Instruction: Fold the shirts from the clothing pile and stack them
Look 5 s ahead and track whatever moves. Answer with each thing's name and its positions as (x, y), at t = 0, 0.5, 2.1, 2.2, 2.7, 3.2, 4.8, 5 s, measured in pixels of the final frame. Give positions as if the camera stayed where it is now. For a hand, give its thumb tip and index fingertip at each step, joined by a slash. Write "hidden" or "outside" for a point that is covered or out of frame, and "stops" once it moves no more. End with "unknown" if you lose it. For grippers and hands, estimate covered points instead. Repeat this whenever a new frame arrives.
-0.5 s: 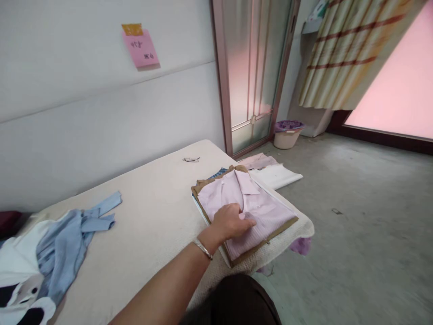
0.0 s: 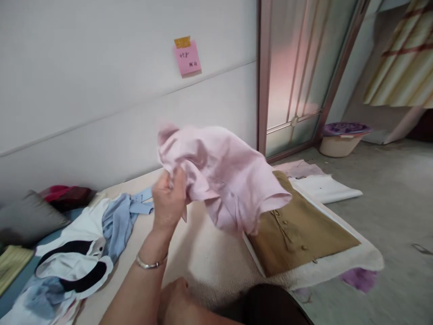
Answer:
pale pink shirt: (220, 176) (208, 229) (113, 181) (101, 211) (102, 241) stops
brown lace-up top: (298, 227) (298, 227) (298, 227) (298, 227) (298, 227) (285, 217) (203, 145) (206, 206)
left hand: (181, 170)/(181, 180) (160, 236)/(151, 236) (6, 195)/(3, 186) (7, 257)/outside unknown

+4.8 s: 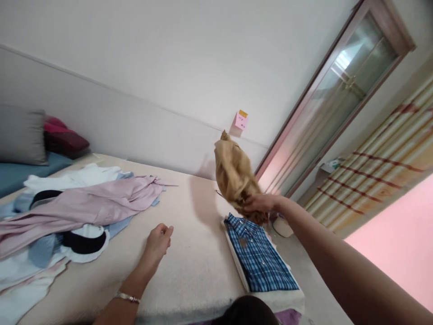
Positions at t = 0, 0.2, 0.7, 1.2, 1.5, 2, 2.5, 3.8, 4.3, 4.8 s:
brown lace-up top: (238, 179) (211, 221) (202, 165) (104, 208) stops
blue plaid shirt: (259, 255) (259, 255) (259, 255) (259, 255) (259, 255) (254, 256) (251, 254) hidden (269, 262) (254, 206)
left hand: (174, 226)/(168, 235) (175, 228)/(170, 236) (180, 236)/(178, 240) (185, 250)/(183, 254) (188, 262)/(186, 267) (188, 263)/(183, 268) stops
right hand: (242, 203)/(247, 205) (236, 210)/(238, 214) (194, 109)/(193, 110) outside/(17, 312) (185, 248)/(182, 244) (246, 230)/(243, 219) (241, 233)/(239, 219) unknown

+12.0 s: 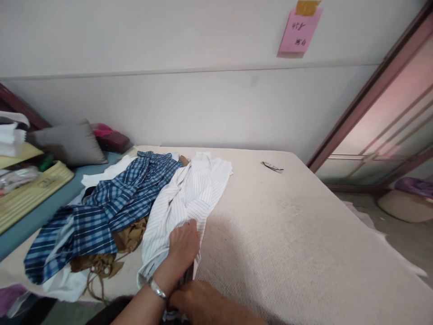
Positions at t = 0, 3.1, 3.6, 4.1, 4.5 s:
white pinstriped shirt: (183, 208) (231, 202) (227, 201) (224, 197) (223, 196)
left hand: (195, 230)/(193, 229) (153, 198)/(150, 201) (148, 199)/(142, 204) (157, 199)/(151, 199) (189, 227)/(197, 221)

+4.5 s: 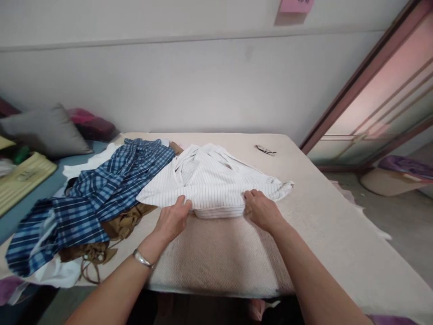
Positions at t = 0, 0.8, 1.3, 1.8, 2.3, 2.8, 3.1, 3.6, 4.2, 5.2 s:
white pinstriped shirt: (215, 181) (221, 187) (220, 189) (216, 187) (218, 263) hidden (252, 211) (260, 110) (231, 199) (227, 205)
left hand: (181, 213)/(190, 206) (193, 217)/(185, 223) (180, 226)/(178, 226) (181, 220)/(178, 224) (17, 324)/(49, 311) unknown
right hand: (255, 209)/(248, 201) (250, 211)/(256, 213) (274, 225)/(274, 222) (272, 206)/(270, 209) (406, 305)/outside unknown

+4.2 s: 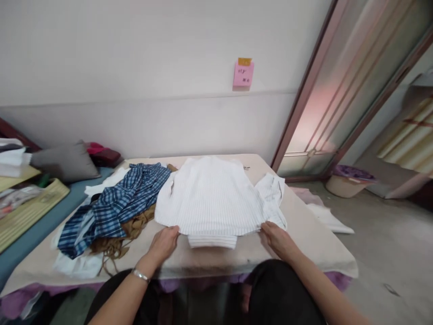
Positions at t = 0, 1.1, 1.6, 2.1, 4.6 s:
white pinstriped shirt: (213, 200) (211, 204) (209, 211) hidden (204, 204)
left hand: (174, 233)/(177, 235) (202, 231)/(201, 221) (224, 233)/(227, 226) (259, 244)/(261, 228) unknown
right hand: (266, 231)/(263, 235) (222, 234)/(219, 224) (279, 197)/(278, 201) unknown

